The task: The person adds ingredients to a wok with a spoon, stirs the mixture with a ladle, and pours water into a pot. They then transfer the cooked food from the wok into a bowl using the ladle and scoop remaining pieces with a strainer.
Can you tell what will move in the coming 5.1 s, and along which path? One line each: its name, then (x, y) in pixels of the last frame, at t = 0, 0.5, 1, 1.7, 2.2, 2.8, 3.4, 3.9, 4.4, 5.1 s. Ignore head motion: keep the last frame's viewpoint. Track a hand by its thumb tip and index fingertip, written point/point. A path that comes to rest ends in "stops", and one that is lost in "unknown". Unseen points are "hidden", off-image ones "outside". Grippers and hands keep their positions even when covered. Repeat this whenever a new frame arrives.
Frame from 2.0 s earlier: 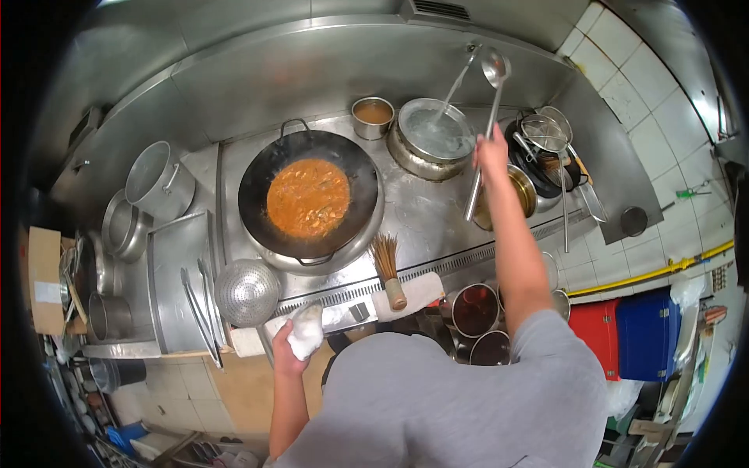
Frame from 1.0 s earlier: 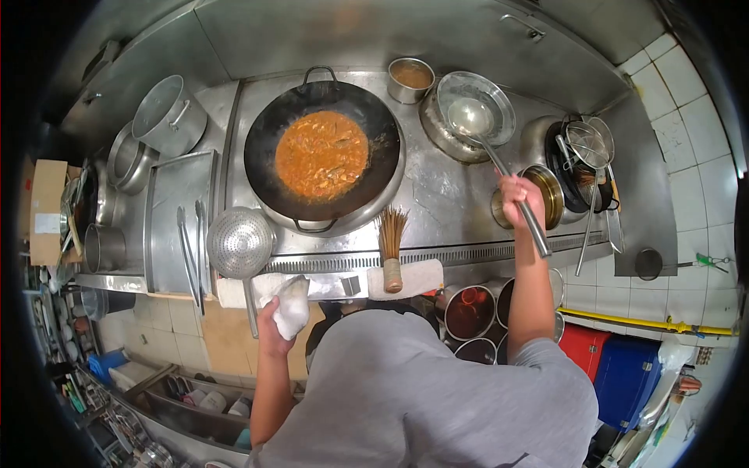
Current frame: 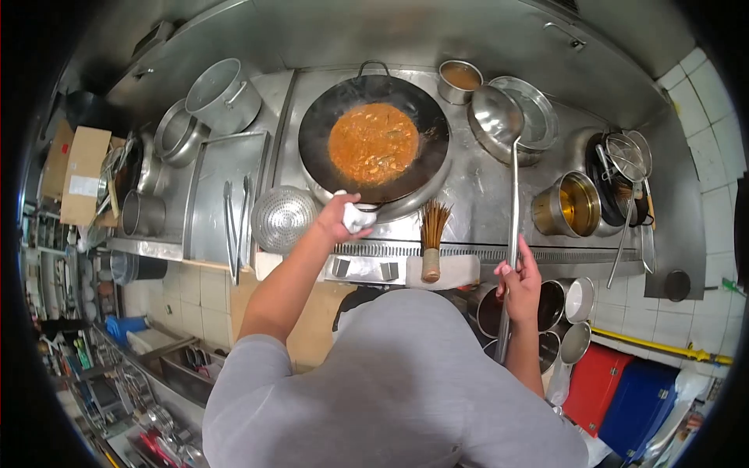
black wok: (373, 139) (370, 140) (377, 158) (354, 158) (336, 183) (348, 196) (399, 367) (372, 456) (371, 440) (374, 434)
long steel ladle: (514, 211) (494, 240) (474, 224) (353, 216) (350, 237) (357, 271) outside outside outside outside
folded white cloth: (356, 216) (361, 216) (352, 243) (330, 248) (306, 274) (288, 280) (289, 376) (296, 433) (287, 427) (283, 427)
left hand: (358, 195)/(364, 201) (363, 205)/(369, 204) (352, 227)/(367, 226) (332, 234)/(334, 229) (306, 262)/(315, 252) (289, 271)/(298, 258) (299, 376)/(318, 370) (309, 438)/(313, 438) (299, 431)/(309, 429) (295, 431)/(308, 428)
right hand: (504, 265)/(519, 237) (477, 284)/(500, 258) (455, 288)/(482, 249) (358, 229)/(359, 214) (368, 255)/(359, 239) (364, 311)/(365, 283) outside/(349, 467) outside outside outside

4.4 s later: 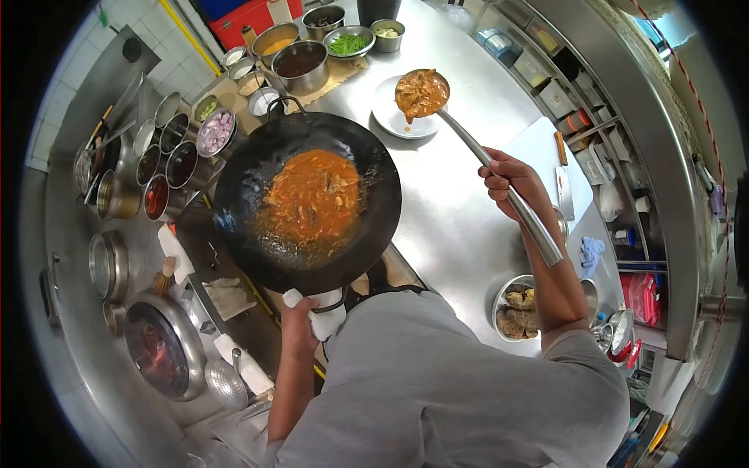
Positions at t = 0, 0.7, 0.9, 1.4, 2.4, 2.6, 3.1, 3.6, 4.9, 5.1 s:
black wok: (308, 202) (291, 208) (292, 208) (291, 208) (276, 218) (268, 225) (244, 244) (254, 241) (276, 206) (272, 208)
long steel ladle: (482, 156) (482, 145) (478, 147) (478, 149) (412, 208) (350, 229) (330, 251) (307, 307) (453, 154) (460, 155)
folded white cloth: (324, 316) (314, 324) (315, 325) (313, 323) (300, 322) (291, 328) (277, 334) (281, 327) (290, 312) (288, 313)
left hand: (314, 302)/(315, 287) (304, 311)/(301, 295) (303, 310)/(301, 294) (302, 310)/(299, 293) (289, 308)/(288, 301) (282, 314)/(281, 306) (269, 318)/(269, 316) (271, 312)/(271, 309) (281, 297)/(284, 289) (277, 298)/(277, 290)
right hand: (495, 164)/(479, 151) (489, 164)/(484, 144) (486, 169)/(480, 147) (479, 174)/(482, 149) (437, 263)/(430, 220) (376, 267)/(361, 229) (352, 286)/(339, 250) (337, 313)/(318, 301) (456, 171)/(457, 151) (458, 175)/(463, 155)

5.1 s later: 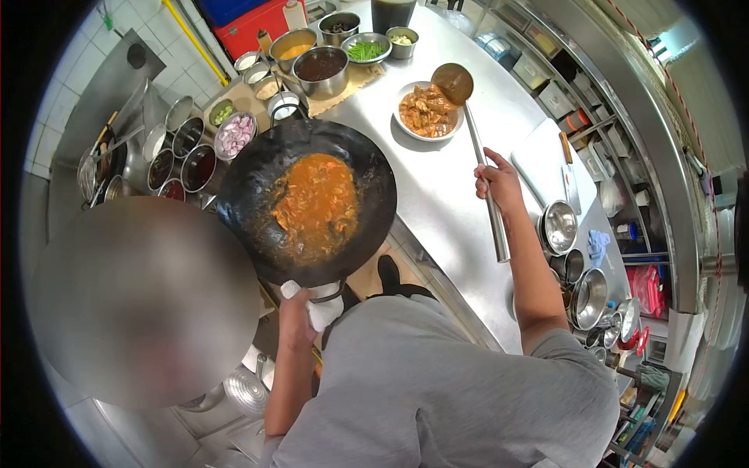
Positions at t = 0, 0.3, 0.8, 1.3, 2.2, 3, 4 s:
black wok: (307, 204) (305, 205) (302, 208) (282, 221) (284, 237) (297, 213) (288, 220)
long steel ladle: (480, 152) (488, 159) (469, 158) (365, 216) (344, 258) (493, 144) (472, 175)
folded white cloth: (323, 307) (319, 309) (319, 311) (314, 316) (306, 324) stops
left hand: (312, 292)/(311, 284) (310, 294)/(311, 285) (307, 296)/(309, 291) (301, 299)/(301, 296) (293, 313)/(293, 311) (300, 302)/(302, 294) (298, 306)/(297, 300)
right hand: (480, 169)/(482, 153) (491, 176)/(494, 157) (473, 188)/(474, 162) (388, 249)/(377, 218) (392, 267)/(364, 256) (492, 160)/(496, 142) (472, 198)/(475, 172)

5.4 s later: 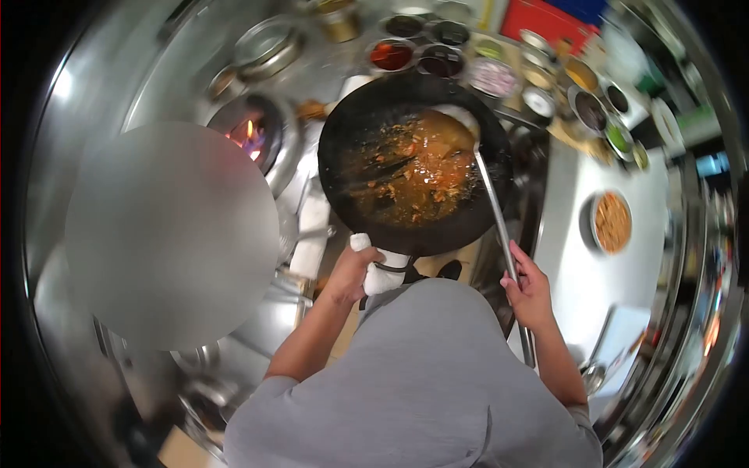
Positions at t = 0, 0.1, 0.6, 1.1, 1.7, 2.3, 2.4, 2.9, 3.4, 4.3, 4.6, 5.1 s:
black wok: (413, 165) (393, 165) (251, 227) (234, 267) (228, 285) (227, 281) (223, 278) (224, 262) (220, 269) (217, 278) (218, 277) (234, 154)
long steel ladle: (500, 222) (488, 209) (291, 199) (285, 221) (273, 214) (276, 197) (253, 198) (271, 195) (293, 196) (291, 210) (287, 171) (281, 25)
folded white cloth: (383, 269) (373, 275) (304, 302) (287, 315) (290, 314) (290, 315) (289, 312) (281, 307) (271, 313) (276, 319) (272, 311) (272, 184)
left hand: (381, 254)/(385, 239) (367, 259)/(370, 243) (286, 295)/(282, 287) (268, 309)/(265, 308) (274, 313)/(265, 315) (276, 313)/(267, 318) (273, 312)/(264, 316) (267, 304)/(258, 309) (260, 309)/(251, 312) (262, 315)/(253, 321) (257, 307)/(249, 310) (256, 180)/(256, 178)
right hand: (507, 282)/(512, 242) (501, 268)/(503, 228) (348, 211)/(322, 198) (326, 188)/(304, 198) (301, 186)/(283, 195) (306, 169)/(290, 176) (290, 178)/(273, 182) (309, 165)/(290, 172) (332, 164)/(315, 172) (328, 177)/(311, 188) (336, 148)/(317, 151) (297, 32)/(285, 23)

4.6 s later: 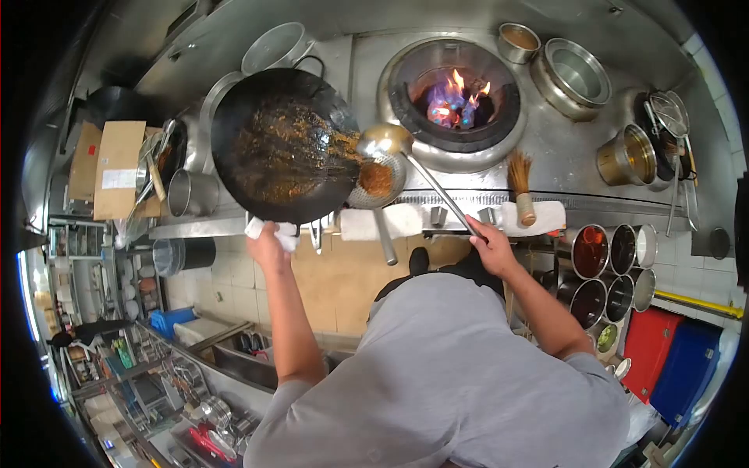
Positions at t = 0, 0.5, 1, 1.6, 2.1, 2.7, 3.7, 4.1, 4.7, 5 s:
black wok: (287, 146) (433, 95) (456, 92) stops
long steel ladle: (435, 186) (602, 113) (614, 103) (596, 136) (554, 147) (516, 159) (426, 202) (426, 215) (425, 227) (432, 201)
folded white cloth: (279, 234) (413, 167) (447, 173) (455, 205) (453, 214) stops
left hand: (274, 223)/(267, 212) (414, 150)/(416, 145) (447, 148)/(452, 149) (466, 218)/(441, 199) (389, 224)/(392, 231) (385, 231)/(386, 238) (379, 226)/(384, 231) stops
right hand: (475, 238)/(467, 218) (598, 138)/(605, 116) (623, 107)/(620, 106) (634, 163)/(610, 143) (575, 212)/(570, 162) (535, 221)/(529, 172) (448, 233)/(433, 204) (463, 249)/(441, 222) (470, 266)/(446, 236) (457, 237)/(441, 205)

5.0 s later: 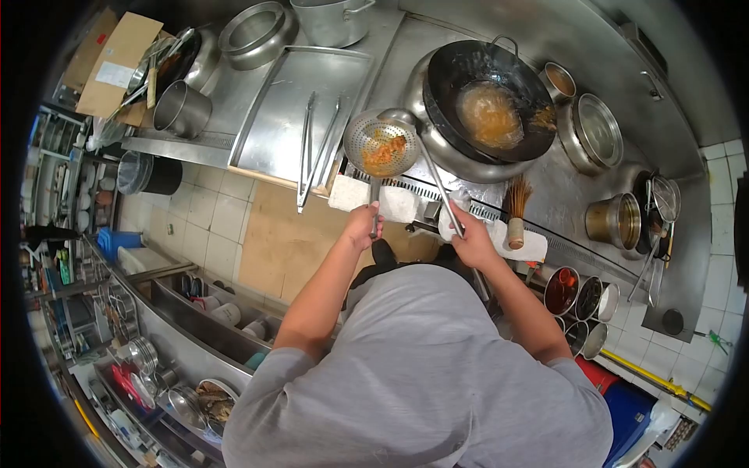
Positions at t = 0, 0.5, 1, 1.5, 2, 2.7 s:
long steel ladle: (444, 195) (439, 194) (442, 192) (449, 198) (451, 197) (534, 199)
perforated steel strainer: (382, 144) (382, 128) (375, 118) (377, 114) (388, 111) (379, 141)
left hand: (377, 202)/(380, 209) (372, 204)/(375, 208) (366, 196)/(369, 200) (372, 189)/(373, 194) (383, 193)/(367, 180) (357, 201)/(349, 193)
right hand: (456, 238)/(451, 202) (473, 244)/(460, 212) (476, 252)/(466, 220) (470, 257)/(462, 219) (473, 222)/(458, 199) (560, 272)/(545, 232)

